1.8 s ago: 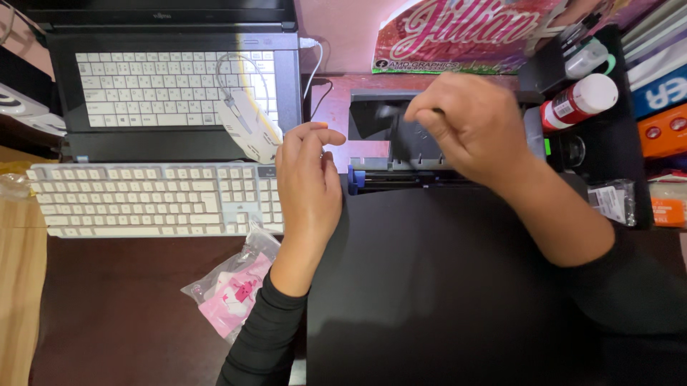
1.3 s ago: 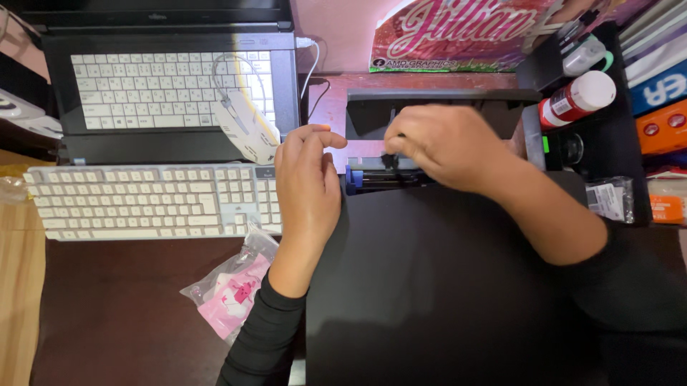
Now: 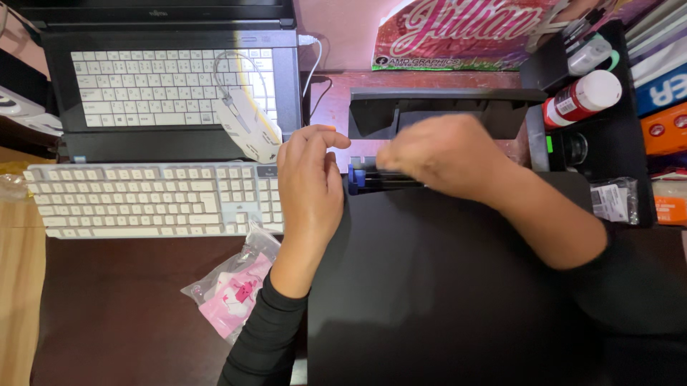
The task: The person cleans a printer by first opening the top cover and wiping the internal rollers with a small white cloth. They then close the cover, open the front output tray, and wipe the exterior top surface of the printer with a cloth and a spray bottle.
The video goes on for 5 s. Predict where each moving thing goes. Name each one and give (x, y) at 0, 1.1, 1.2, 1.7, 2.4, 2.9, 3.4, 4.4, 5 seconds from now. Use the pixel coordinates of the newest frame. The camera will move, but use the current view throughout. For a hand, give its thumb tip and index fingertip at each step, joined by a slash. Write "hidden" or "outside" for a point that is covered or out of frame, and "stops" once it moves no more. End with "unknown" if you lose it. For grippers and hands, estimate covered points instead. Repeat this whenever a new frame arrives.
small black cleaning brush: hidden hidden hidden (511, 138) (494, 136) (482, 135) (508, 113) hidden hidden
left hand: (327, 158)/(342, 143) (330, 159)/(348, 145) (332, 156)/(350, 144) (343, 157)/(355, 148) stops
right hand: (397, 164)/(389, 162) (450, 153)/(456, 150) (461, 151)/(467, 148) (518, 132)/(516, 124) (500, 127)/(506, 123) (483, 130)/(496, 124) (506, 111)/(518, 113) (480, 146)/(482, 142) (483, 152)/(486, 147)

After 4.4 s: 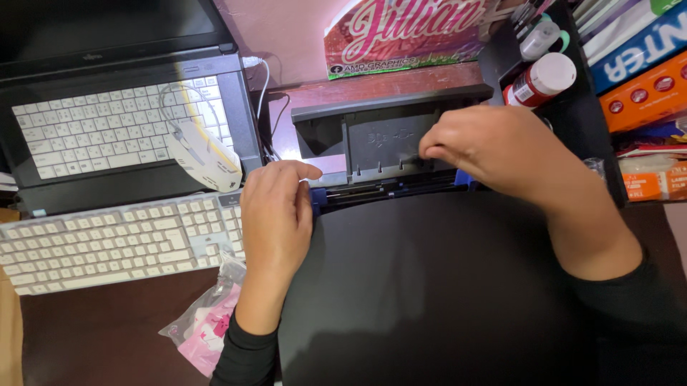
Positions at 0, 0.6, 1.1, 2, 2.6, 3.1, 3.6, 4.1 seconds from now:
small black cleaning brush: hidden hidden hidden (412, 125) (383, 173) (388, 168) hidden hidden
right hand: (429, 155)/(433, 150) (434, 160)/(438, 154) (440, 142)/(437, 143) (435, 131)/(431, 129) (408, 170)/(402, 166) (419, 168)/(406, 167) (449, 150)/(463, 147) (439, 162)/(440, 154)

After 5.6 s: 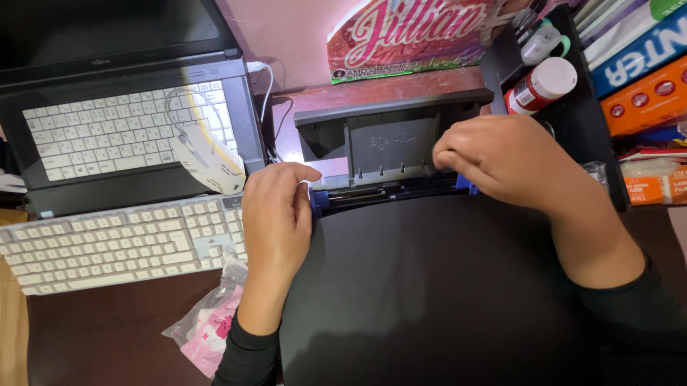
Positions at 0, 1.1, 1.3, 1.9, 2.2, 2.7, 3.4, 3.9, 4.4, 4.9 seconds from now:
small black cleaning brush: hidden (365, 153) (398, 159) (493, 176) (549, 187) (411, 211) (532, 267) (530, 308) (542, 333) (675, 345)
black printer paper support flap: (393, 122) (393, 122) (393, 122) (392, 139) (414, 172) (396, 195) (404, 194) stops
black printer scanner lid: (434, 300) (434, 300) (434, 300) (434, 300) (434, 300) (434, 300) (428, 298) (428, 308) (435, 330) outside
left hand: (300, 186)/(311, 176) (282, 186)/(281, 152) (296, 169)/(274, 129) (312, 136)/(310, 125) (324, 191)/(321, 173) (327, 202)/(322, 193) (318, 352)/(272, 302) outside/(273, 352) outside/(267, 365) outside/(250, 375)
right hand: (442, 161)/(444, 158) (388, 146)/(387, 145) (350, 194)/(347, 193) (515, 165)/(508, 167) (572, 174)/(566, 183) (438, 196)/(431, 202) (584, 304)/(567, 277) (592, 338)/(563, 316) (619, 368)/(583, 339) outside

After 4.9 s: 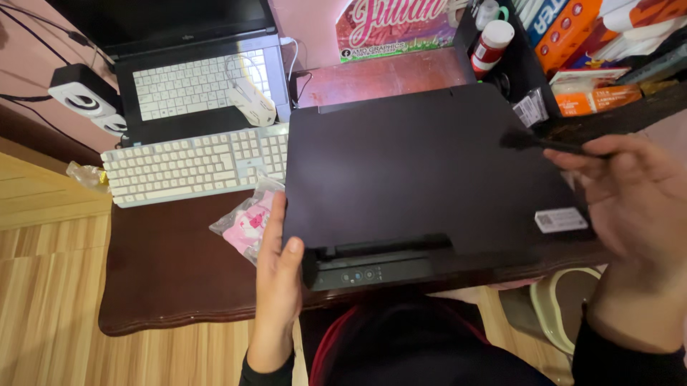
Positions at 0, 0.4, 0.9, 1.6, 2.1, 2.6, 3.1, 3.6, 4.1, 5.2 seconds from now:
small black cleaning brush: (550, 145) (616, 189) (537, 169) (478, 223) (480, 170) (468, 166) (386, 223) (351, 186) (322, 155) hidden
black printer scanner lid: (424, 172) (436, 130) (403, 28) (392, 26) (390, 33) (393, 41) stops
left hand: (297, 238)/(283, 195) (288, 191)/(262, 143) (296, 86)/(241, 27) (296, 48)/outside (296, 58)/(244, 18) (286, 132)/(247, 96) (299, 213)/(273, 186) (263, 250)/(246, 216) (256, 264)/(237, 223) (259, 266)/(241, 227)
right hand: (625, 156)/(592, 153) outside/(659, 217) (588, 203)/(579, 193) (490, 205)/(492, 201) (490, 153)/(493, 151) (488, 170)/(486, 160) (396, 201)/(393, 204) (339, 274)/(349, 266) (322, 137)/(320, 143) (302, 182)/(306, 190)

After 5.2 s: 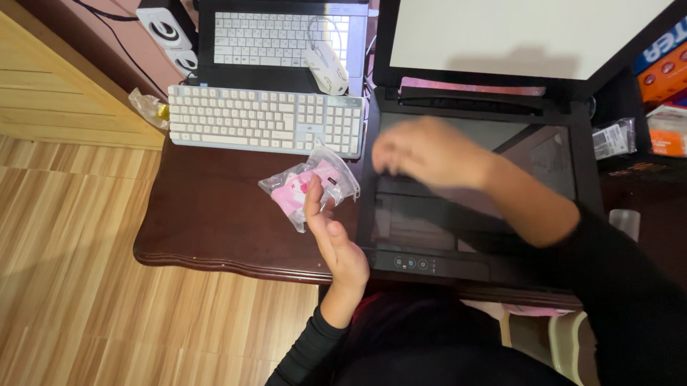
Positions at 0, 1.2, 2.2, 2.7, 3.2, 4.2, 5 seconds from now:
small black cleaning brush: hidden (398, 211) (437, 222) (560, 140) (550, 147) (590, 106) (598, 81)
left hand: (331, 222)/(312, 182) (331, 216)/(315, 177) (346, 207)/(344, 175) (354, 205)/(359, 176) (355, 204)/(363, 178) stops
right hand: (386, 153)/(385, 162) (409, 192)/(406, 202) (457, 216)/(450, 213) (584, 123)/(589, 126) (572, 138)/(568, 137) (608, 103)/(601, 107) (616, 58)/(598, 70)

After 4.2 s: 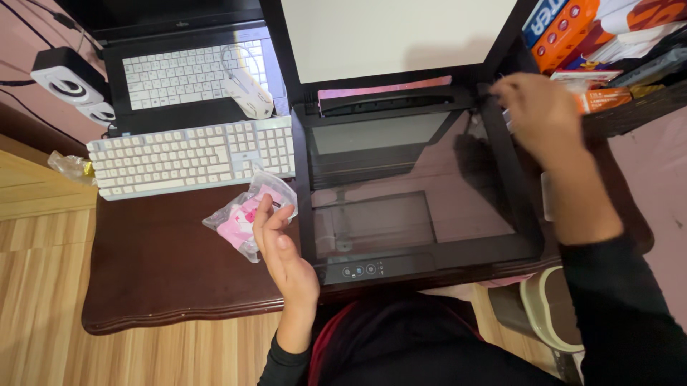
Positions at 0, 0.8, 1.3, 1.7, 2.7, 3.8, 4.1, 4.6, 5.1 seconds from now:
small black cleaning brush: (486, 91) (490, 66) (491, 76) (492, 79) (317, 94) (293, 112) (296, 133) (316, 257) (314, 257)
left hand: (280, 237)/(289, 208) (278, 239)/(290, 209) (279, 240)/(290, 209) (278, 239)/(289, 209) (276, 240)/(287, 211) (272, 243)/(286, 214) (272, 247)/(284, 215) (236, 256)/(250, 225) (248, 268)/(259, 236)
right hand: (499, 85)/(496, 90) (497, 44)/(487, 56) (494, 51)/(486, 63) (492, 52)/(485, 64) (325, 72)/(321, 83) (293, 91)/(292, 101) (297, 105)/(297, 118) (313, 239)/(313, 246) (314, 238)/(314, 241)

